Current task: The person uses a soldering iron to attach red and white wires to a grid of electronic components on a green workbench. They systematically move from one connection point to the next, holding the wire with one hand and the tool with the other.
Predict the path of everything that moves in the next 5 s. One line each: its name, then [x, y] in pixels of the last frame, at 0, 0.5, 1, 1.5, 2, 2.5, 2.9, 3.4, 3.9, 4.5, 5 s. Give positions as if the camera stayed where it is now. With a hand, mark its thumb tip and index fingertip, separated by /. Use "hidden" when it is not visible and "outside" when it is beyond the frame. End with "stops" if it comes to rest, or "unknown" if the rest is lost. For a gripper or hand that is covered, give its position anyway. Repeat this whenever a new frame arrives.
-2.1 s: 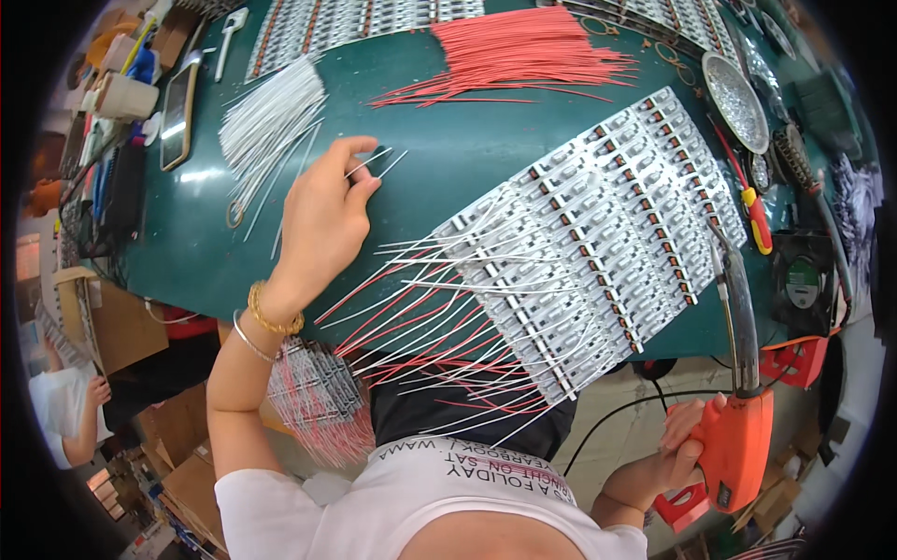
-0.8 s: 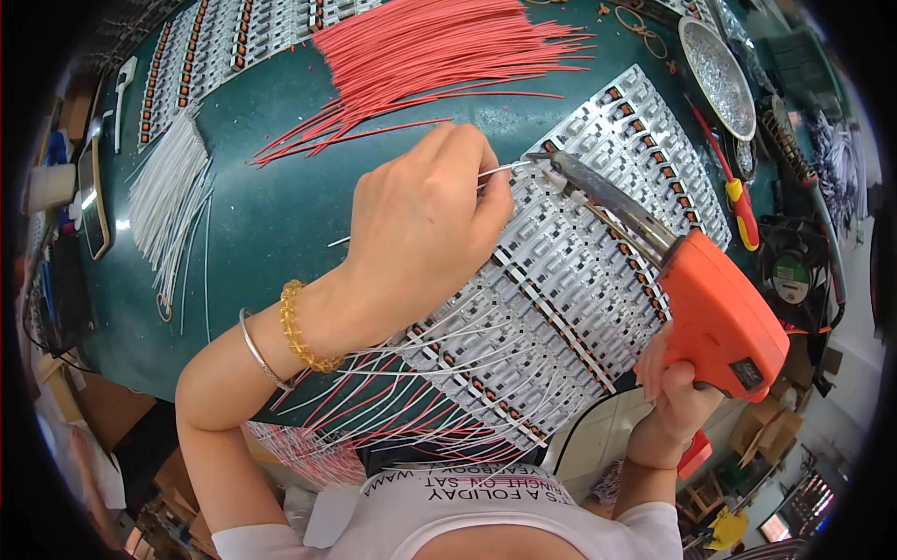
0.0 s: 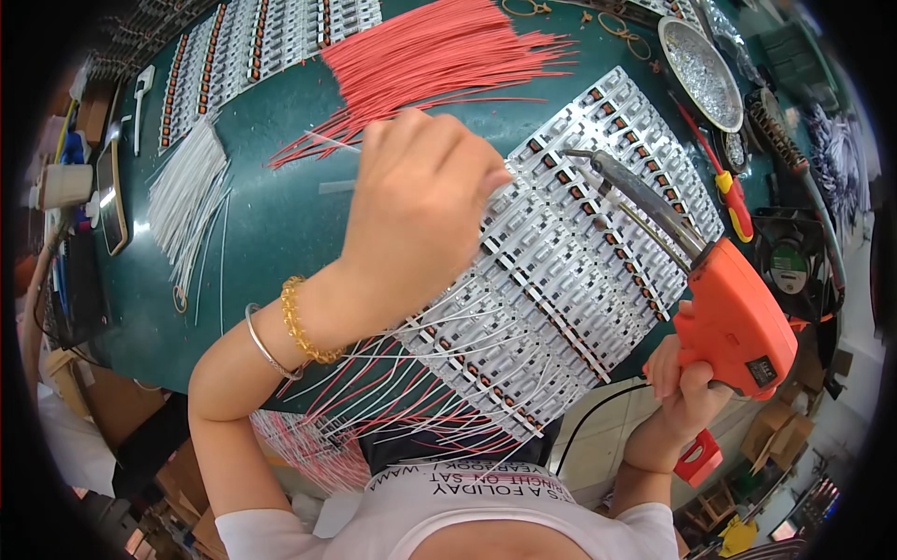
orange soldering gun: [720, 274] [681, 271] [706, 285] [679, 251] [763, 282] [806, 234] [788, 304] [736, 325] [695, 291] [707, 304] [722, 335]
small bunch of white wires: [493, 185] [509, 180] [519, 171] [527, 162] [489, 176] [452, 190] [452, 190] [452, 190] hidden hidden hidden
small bunch of white wires: hidden hidden hidden hidden hidden hidden hidden [409, 239] [476, 228] [474, 231] [496, 226]
left hand: [486, 173]/[484, 175] [498, 186]/[491, 188] [504, 182]/[490, 185] [507, 177]/[494, 180] [505, 178]/[488, 184] [218, 183]/[203, 170] [214, 176]/[205, 177] [441, 222]/[418, 228] [504, 222]/[482, 226] [501, 224]/[480, 225] [516, 224]/[507, 218]
right hand: [703, 369]/[688, 294] [658, 363]/[672, 308] [684, 375]/[677, 306] [668, 325]/[660, 303] [735, 373]/[730, 307] [778, 257]/[754, 286] [747, 358]/[757, 306] [706, 409]/[696, 329] [682, 380]/[671, 318] [685, 391]/[681, 323] [693, 415]/[686, 336]

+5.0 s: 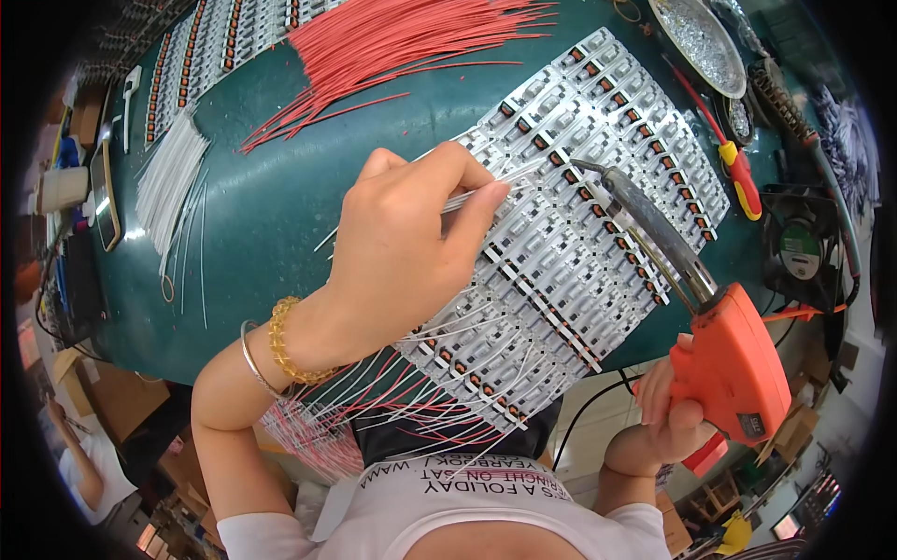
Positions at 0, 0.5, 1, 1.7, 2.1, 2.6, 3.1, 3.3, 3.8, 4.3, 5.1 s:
orange soldering gun: [726, 319] [691, 292] [709, 304] [693, 315] [704, 327] [717, 339] [691, 335] [680, 336] [682, 333] [695, 339] [687, 350]
small bunch of white wires: [462, 199] [465, 196] [470, 194] [483, 222] [484, 221] [507, 208] [513, 234] [514, 230] [517, 230] [519, 227] [532, 236]
left hand: [485, 196]/[474, 190] [486, 193]/[473, 194] [488, 192]/[475, 193] [503, 209]/[489, 218] [504, 208]/[490, 221] [496, 212]/[481, 227] [506, 235]/[497, 252] [506, 233]/[497, 251] [511, 233]/[498, 250] [514, 232]/[501, 246] [517, 240]/[508, 250]
right hand: [691, 411]/[686, 319] [662, 382]/[672, 327] [680, 394]/[681, 319] [671, 398]/[668, 335] [667, 411]/[670, 340] [688, 415]/[674, 341] [667, 412]/[658, 346] [647, 421]/[660, 348] [651, 418]/[658, 349] [663, 420]/[664, 343] [653, 426]/[658, 362]

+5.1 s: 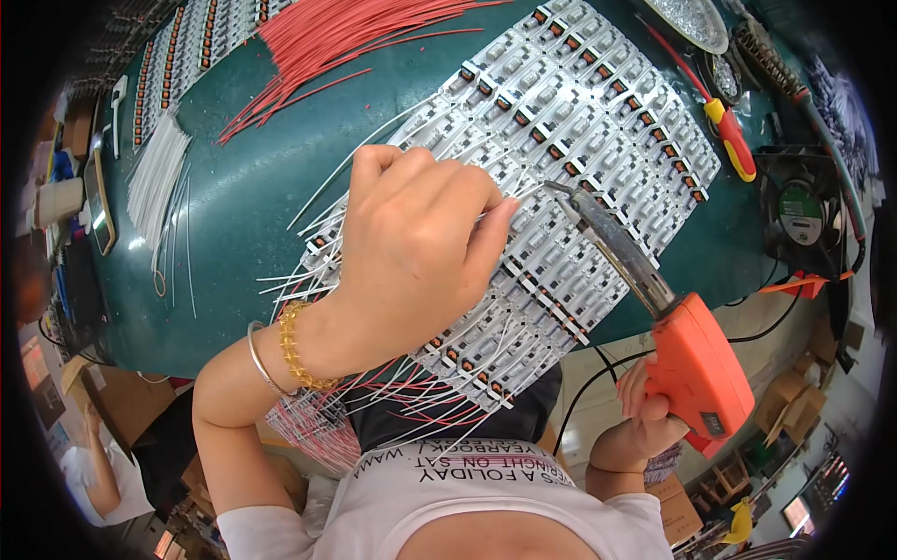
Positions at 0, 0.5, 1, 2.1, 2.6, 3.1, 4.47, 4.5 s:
orange soldering gun: [687, 325] [701, 330] [695, 344] [700, 354] [679, 362] [715, 347] [682, 363] [682, 362]
small bunch of white wires: [510, 200] [511, 198] [530, 214] [541, 223] [549, 233] [551, 234] hidden hidden
left hand: [495, 206]/[484, 216] [495, 205]/[489, 208] [521, 220]/[509, 227] [524, 230]/[522, 230] [532, 231]/[535, 238] [531, 240]/[534, 241] [181, 175]/[173, 172] [179, 173]/[172, 173]
right hand: [651, 407]/[657, 339] [663, 415]/[662, 331] [661, 423]/[663, 348] [674, 401]/[656, 352] [635, 440]/[637, 382] [668, 423]/[672, 342] [648, 432]/[649, 360] [646, 432]/[647, 362]

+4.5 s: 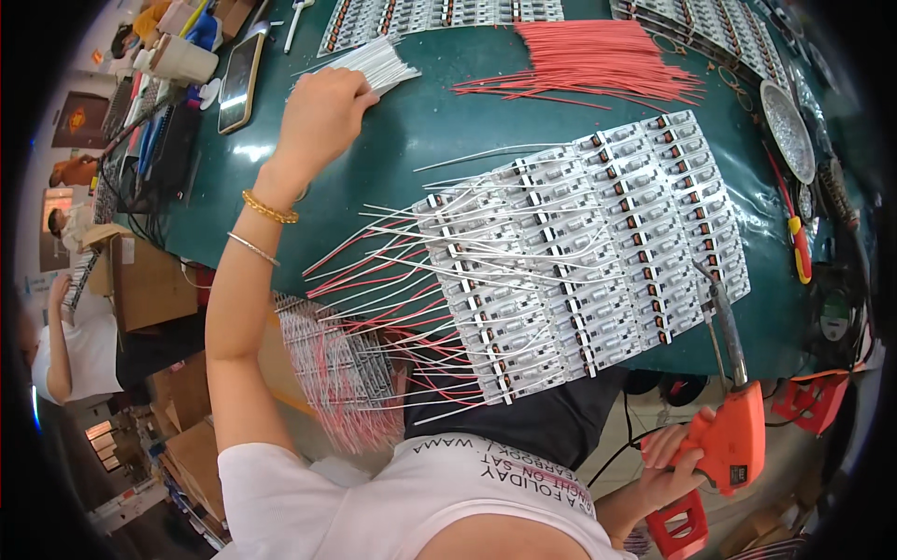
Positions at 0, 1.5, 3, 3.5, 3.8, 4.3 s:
orange soldering gun: [737, 403] [675, 469] [667, 468] [690, 476] [673, 474] [670, 484]
small bunch of white wires: [378, 87] [569, 302] [601, 306] [593, 334] [593, 332] hidden
left hand: [368, 97]/[359, 93] [571, 304]/[560, 307] [596, 307]/[593, 311] [578, 331]/[576, 336] [584, 332]/[578, 339] unknown
right hand: [701, 456]/[708, 403] [615, 465]/[623, 462] [608, 472]/[611, 469] [647, 513]/[662, 447] [627, 496]/[617, 494] [611, 495]/[628, 473]

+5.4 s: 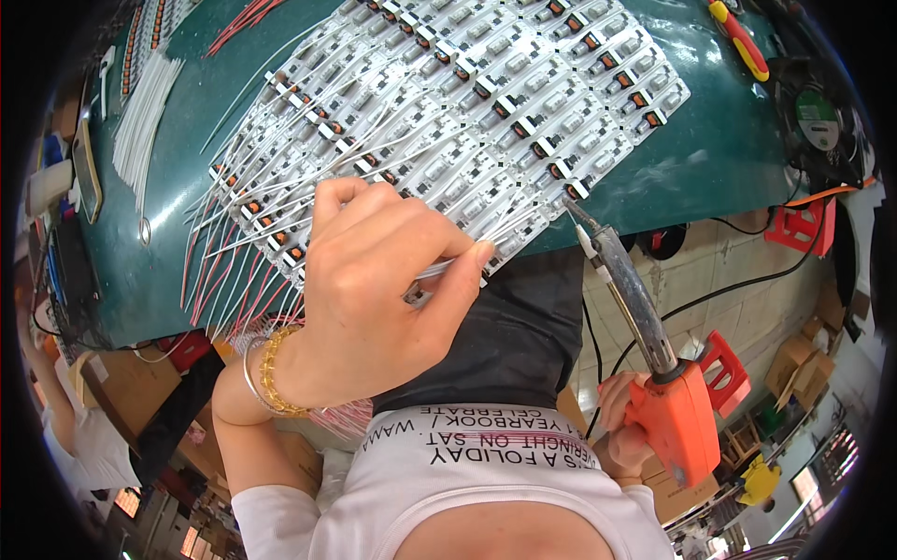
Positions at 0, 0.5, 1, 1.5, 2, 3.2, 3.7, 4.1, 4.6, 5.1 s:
orange soldering gun: [677, 392] [708, 364] [742, 331] [713, 330] [733, 329] [738, 312] [743, 301] [725, 300] [726, 302] [734, 287]
small bunch of white wires: [476, 246] [484, 235] [586, 145] [577, 167] [580, 165] [574, 134] [578, 123] stops
left hand: [466, 249]/[455, 262] [447, 242]/[454, 236] [555, 157]/[547, 159] [561, 172]/[556, 183] [556, 172]/[556, 180] [541, 137]/[544, 140] [553, 133]/[562, 119] [533, 123]/[544, 124] [535, 124]/[543, 124] [540, 130]/[550, 118]
right hand: [618, 431]/[615, 416] [656, 434]/[655, 333] [699, 399]/[695, 305] [681, 389]/[648, 369] [689, 403]/[684, 309] [694, 395]/[692, 296] [708, 382]/[697, 280] [688, 379]/[684, 292] [669, 382]/[682, 297] [694, 378]/[689, 278]

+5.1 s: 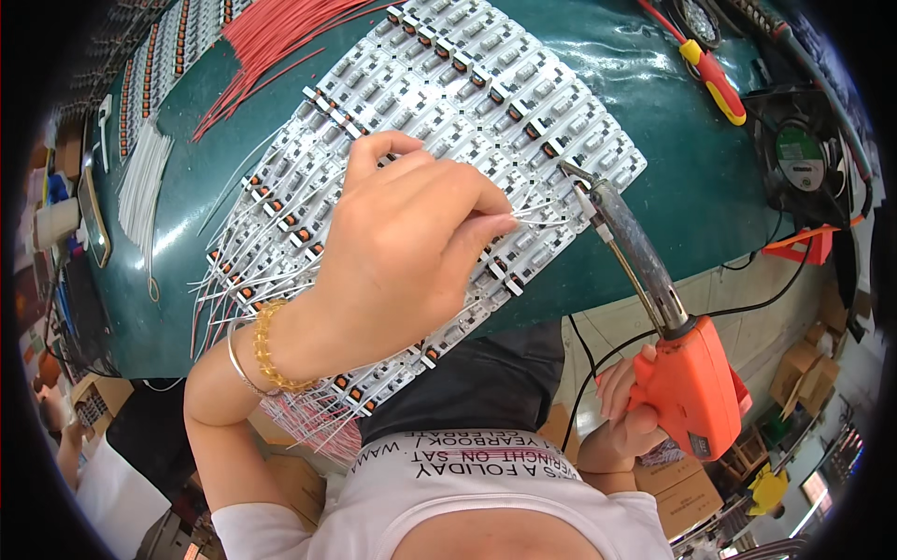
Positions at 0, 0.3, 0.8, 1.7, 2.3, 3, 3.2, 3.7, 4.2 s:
orange soldering gun: [690, 347] [687, 340] [667, 337] [705, 319] [707, 325] [668, 322] [664, 325] [689, 324] [672, 308]
small bunch of white wires: [516, 216] [507, 178] [518, 173] hidden hidden hidden hidden hidden hidden
small bunch of white wires: hidden hidden hidden hidden [149, 156] [421, 211] [417, 213] [404, 203] [409, 199]
left hand: [484, 224]/[489, 217] [483, 173]/[484, 170] [490, 177]/[491, 170] [145, 181]/[135, 179] [155, 174]/[157, 167] [433, 201]/[415, 210] [433, 203]/[414, 212] [424, 189]/[403, 204] [418, 198]/[400, 208]
right hand: [640, 434]/[647, 336] [635, 428]/[641, 333] [604, 417]/[611, 371] [659, 406]/[655, 311] [653, 408]/[655, 312] [622, 400]/[614, 364] [606, 409]/[623, 342] [647, 389]/[641, 325] [616, 398]/[631, 318]

